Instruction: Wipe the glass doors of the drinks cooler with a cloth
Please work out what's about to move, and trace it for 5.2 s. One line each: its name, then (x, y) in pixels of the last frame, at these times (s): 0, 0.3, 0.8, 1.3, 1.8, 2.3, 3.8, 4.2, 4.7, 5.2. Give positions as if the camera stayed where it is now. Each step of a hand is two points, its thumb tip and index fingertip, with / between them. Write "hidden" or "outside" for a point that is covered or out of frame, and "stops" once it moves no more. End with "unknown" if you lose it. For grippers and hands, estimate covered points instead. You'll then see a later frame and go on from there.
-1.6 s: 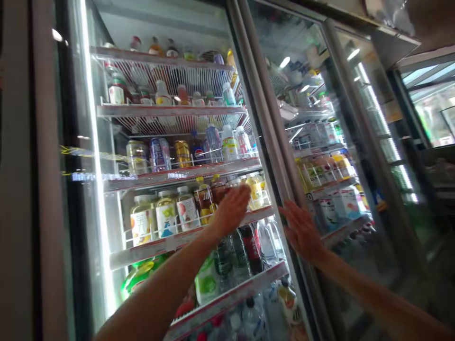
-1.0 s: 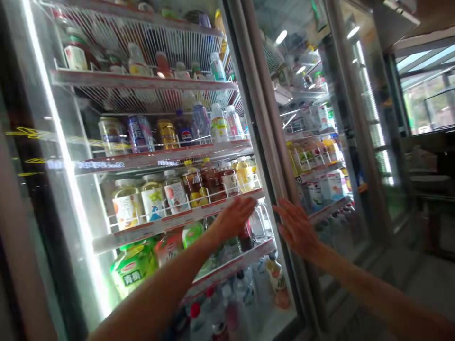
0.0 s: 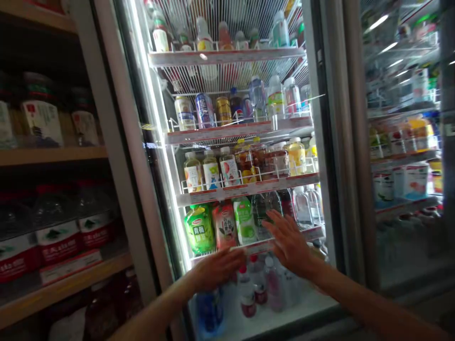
small beige cloth: (240, 255) (206, 206) (233, 234) (284, 234) (323, 197) (335, 197) (225, 131) (274, 128) (217, 144) (207, 137)
left hand: (230, 263)/(243, 253) (206, 234)/(217, 222) (224, 252)/(236, 240) (279, 248)/(291, 238) (321, 226)/(333, 215) (324, 202)/(336, 195) (191, 168)/(176, 144) (192, 168)/(179, 146) (191, 169)/(179, 147) (180, 171)/(165, 150)
right hand: (273, 237)/(261, 222) (274, 241)/(264, 225) (278, 249)/(265, 231) (321, 249)/(310, 230) (360, 250)/(356, 228) (364, 226)/(364, 203) (225, 153)/(223, 134) (270, 148)/(270, 130) (231, 162)/(223, 145) (220, 154)/(207, 138)

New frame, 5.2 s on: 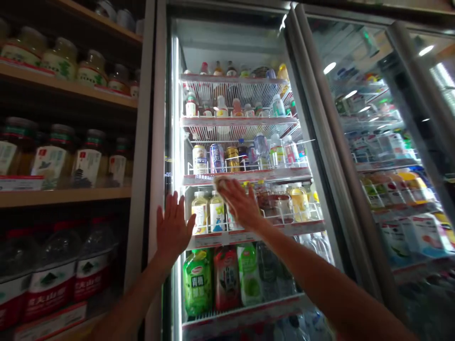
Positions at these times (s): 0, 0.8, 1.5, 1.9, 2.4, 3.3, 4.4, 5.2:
small beige cloth: (223, 184) (185, 207) (250, 218) (268, 214) (295, 222) (206, 210) (245, 256) (277, 280)
left hand: (195, 214)/(186, 194) (169, 227)/(159, 207) (213, 235)/(202, 216) (211, 238)/(203, 220) (218, 261)/(211, 243) (206, 313)/(207, 286) (217, 328)/(213, 296) outside/(259, 317)
right hand: (232, 199)/(223, 184) (202, 221)/(184, 210) (265, 232)/(256, 217) (279, 233)/(270, 218) (288, 244)/(284, 226) (217, 239)/(204, 222) (254, 288)/(241, 270) (290, 309)/(279, 284)

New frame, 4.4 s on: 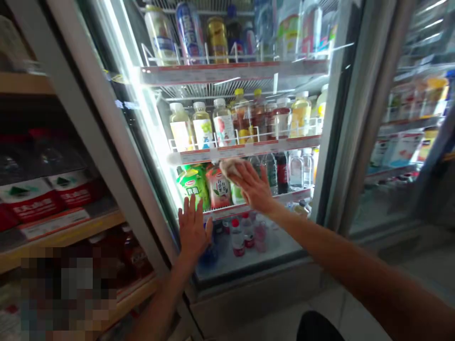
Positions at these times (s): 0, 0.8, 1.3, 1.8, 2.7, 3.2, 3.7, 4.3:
small beige cloth: (231, 168) (260, 185) (306, 182) (309, 177) (265, 179) (334, 136) (274, 138) (280, 103)
left hand: (209, 216)/(201, 198) (242, 225)/(243, 207) (239, 227)/(240, 208) (241, 227)/(240, 208) (232, 207)/(223, 188) (235, 195)/(228, 176) (223, 181)/(214, 161) (200, 180)/(182, 160)
right hand: (240, 191)/(227, 179) (269, 202)/(262, 187) (290, 201)/(293, 185) (294, 197)/(298, 180) (280, 189)/(271, 176) (308, 159)/(314, 141) (283, 156)/(275, 140) (264, 142)/(269, 115)

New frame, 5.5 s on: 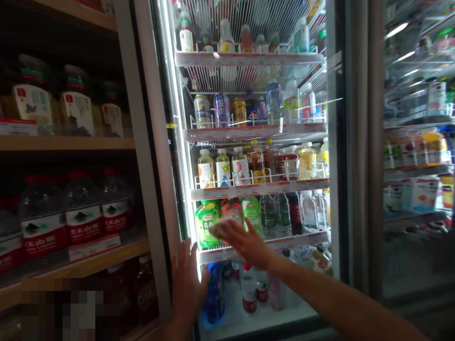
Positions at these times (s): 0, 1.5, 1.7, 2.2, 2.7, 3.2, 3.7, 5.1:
small beige cloth: (221, 228) (306, 170) (350, 171) (276, 162) (317, 141) (327, 112) (273, 110) (212, 115)
left hand: (203, 264)/(196, 245) (248, 224)/(248, 205) (249, 214)/(248, 195) (241, 188)/(238, 171) (233, 180)/(228, 161) (212, 160)/(198, 145) (209, 150)/(195, 133) (182, 170)/(174, 150)
right hand: (235, 241)/(220, 233) (307, 191)/(303, 176) (328, 188)/(334, 171) (289, 178)/(281, 164) (306, 156)/(304, 140) (307, 134)/(309, 119) (279, 130)/(273, 115) (217, 145)/(203, 127)

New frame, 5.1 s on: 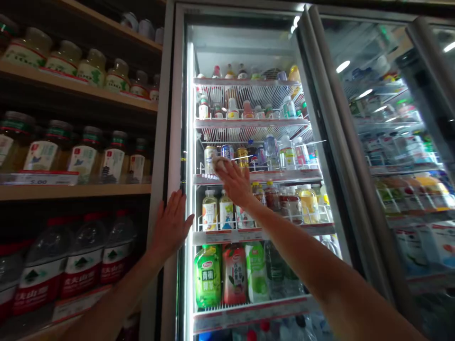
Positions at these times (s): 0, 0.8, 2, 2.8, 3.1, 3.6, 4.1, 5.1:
small beige cloth: (220, 166) (282, 224) (338, 279) (303, 261) (263, 287) (227, 269) (203, 324) (255, 267)
left hand: (189, 214)/(184, 195) (250, 276)/(254, 253) (276, 329)/(281, 303) (225, 336)/(229, 305) (218, 335)/(218, 305) outside/(192, 317) outside/(185, 313) (232, 271)/(229, 248)
right hand: (222, 190)/(211, 176) (292, 255)/(278, 239) (337, 310)/(333, 284) (295, 296)/(292, 275) (267, 314)/(256, 290) (233, 312)/(221, 288) (221, 320)/(198, 312) (270, 273)/(253, 259)

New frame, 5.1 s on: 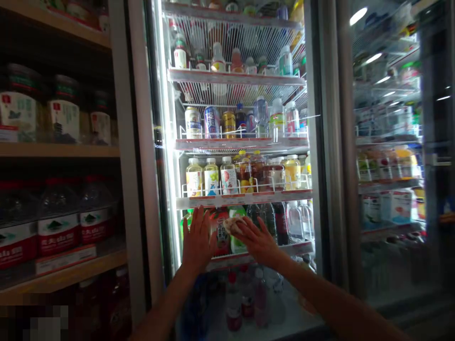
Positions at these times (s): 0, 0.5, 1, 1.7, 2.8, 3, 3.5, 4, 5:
small beige cloth: (235, 225) (296, 178) (293, 160) (286, 139) (224, 165) (190, 142) (236, 185) (179, 145) (216, 182)
left hand: (213, 229)/(208, 210) (215, 213)/(210, 194) unknown
right hand: (248, 230)/(233, 219) (285, 201)/(283, 187) (287, 178)/(286, 164) (269, 158)/(273, 145) (266, 189)/(265, 174) (266, 189)/(266, 174) (267, 191)/(266, 175) (275, 191)/(272, 175) (277, 195)/(278, 178)

